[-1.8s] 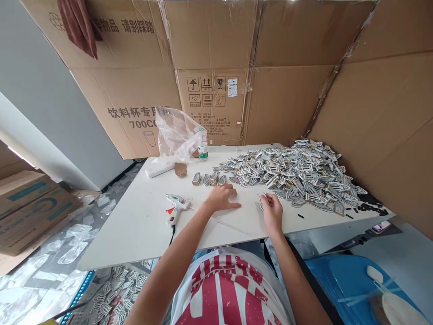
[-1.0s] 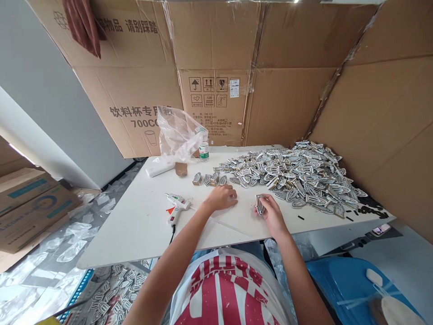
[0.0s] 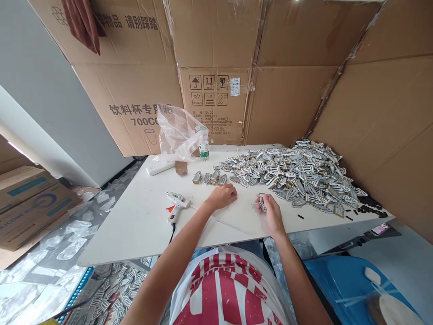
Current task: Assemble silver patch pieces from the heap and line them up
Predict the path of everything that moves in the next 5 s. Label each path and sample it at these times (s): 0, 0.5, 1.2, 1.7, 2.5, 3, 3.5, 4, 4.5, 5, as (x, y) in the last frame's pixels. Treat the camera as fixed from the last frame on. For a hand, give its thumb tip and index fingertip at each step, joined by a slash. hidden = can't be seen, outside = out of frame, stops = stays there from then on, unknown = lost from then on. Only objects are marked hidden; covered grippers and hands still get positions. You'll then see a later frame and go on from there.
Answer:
silver striped patch stack: (262, 204) (218, 233) (210, 237) stops
left hand: (235, 198)/(236, 198) (234, 198)/(234, 198) (235, 199)/(235, 197) (231, 210)/(229, 201) (232, 211)/(230, 205) (233, 212)/(230, 206) (239, 203)/(238, 202) (234, 201)/(233, 201) (238, 235)/(240, 233) (239, 231)/(242, 231)
right hand: (264, 195)/(258, 199) (216, 238)/(208, 230) (204, 246)/(202, 236) (203, 247)/(202, 236) (211, 233)/(209, 230) (240, 207)/(238, 209) (241, 204)/(239, 201) (245, 207)/(242, 208) (251, 209)/(251, 210) (248, 248)/(238, 247)

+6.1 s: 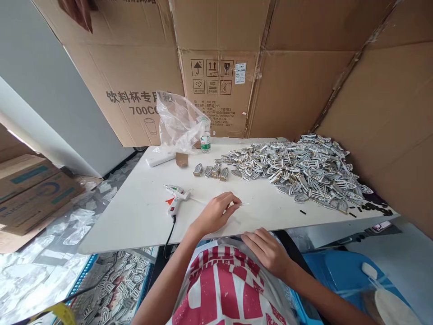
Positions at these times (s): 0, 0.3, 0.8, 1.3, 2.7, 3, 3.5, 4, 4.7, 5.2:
left hand: (239, 205)/(241, 206) (239, 205)/(241, 207) (237, 203)/(240, 203) (229, 194)/(230, 194) (226, 191)/(227, 190) (226, 192)/(228, 191) (227, 193)/(229, 192) (235, 203)/(237, 204) (240, 195)/(242, 194) (239, 196)/(239, 194)
right hand: (249, 243)/(239, 237) (248, 243)/(238, 238) (246, 229)/(238, 228) (223, 216)/(217, 219) (246, 206)/(241, 211) (251, 202)/(244, 200) (244, 204)/(239, 208) (263, 192)/(260, 191) stops

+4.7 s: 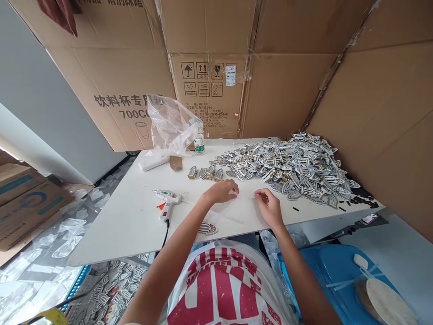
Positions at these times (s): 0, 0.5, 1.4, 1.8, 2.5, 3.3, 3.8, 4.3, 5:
left hand: (235, 196)/(238, 195) (235, 197)/(235, 196) (229, 191)/(232, 190) (227, 190)/(230, 190) stops
right hand: (257, 194)/(255, 194) (258, 193)/(257, 194) (238, 203)/(234, 206) (246, 198)/(241, 202) (245, 195)/(239, 198) (246, 186)/(241, 188) (253, 186)/(248, 187) (259, 193)/(254, 195) (264, 195)/(257, 198)

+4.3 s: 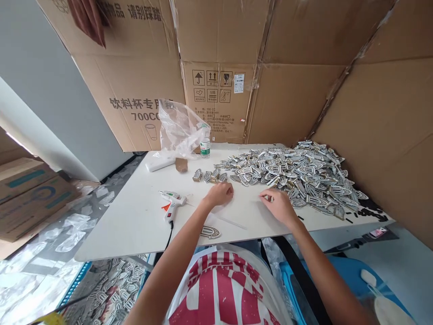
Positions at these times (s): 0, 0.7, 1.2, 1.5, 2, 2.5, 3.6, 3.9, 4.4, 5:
right hand: (262, 197)/(258, 200) (268, 201)/(261, 203) (274, 199)/(268, 201) (269, 210)/(264, 215) (269, 217)/(265, 224) (268, 218)/(264, 224) (262, 207)/(258, 210) (257, 207)/(252, 210) (259, 206)/(253, 208) (246, 212)/(240, 217)

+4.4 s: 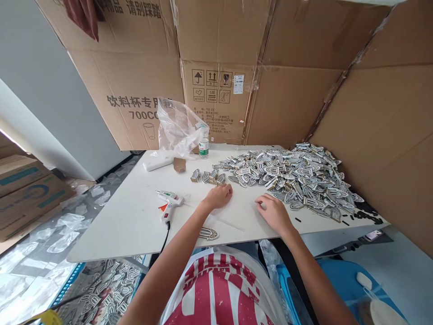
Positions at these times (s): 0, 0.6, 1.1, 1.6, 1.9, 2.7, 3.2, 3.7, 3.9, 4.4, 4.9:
right hand: (258, 207)/(252, 209) (245, 214)/(239, 219) (250, 208)/(243, 209) (257, 197)/(250, 197) (250, 199)/(245, 202) (246, 191)/(241, 193) (242, 187)/(237, 188) (256, 192)/(250, 194) (256, 189)/(251, 190) (261, 194)/(256, 195) (268, 194)/(263, 195)

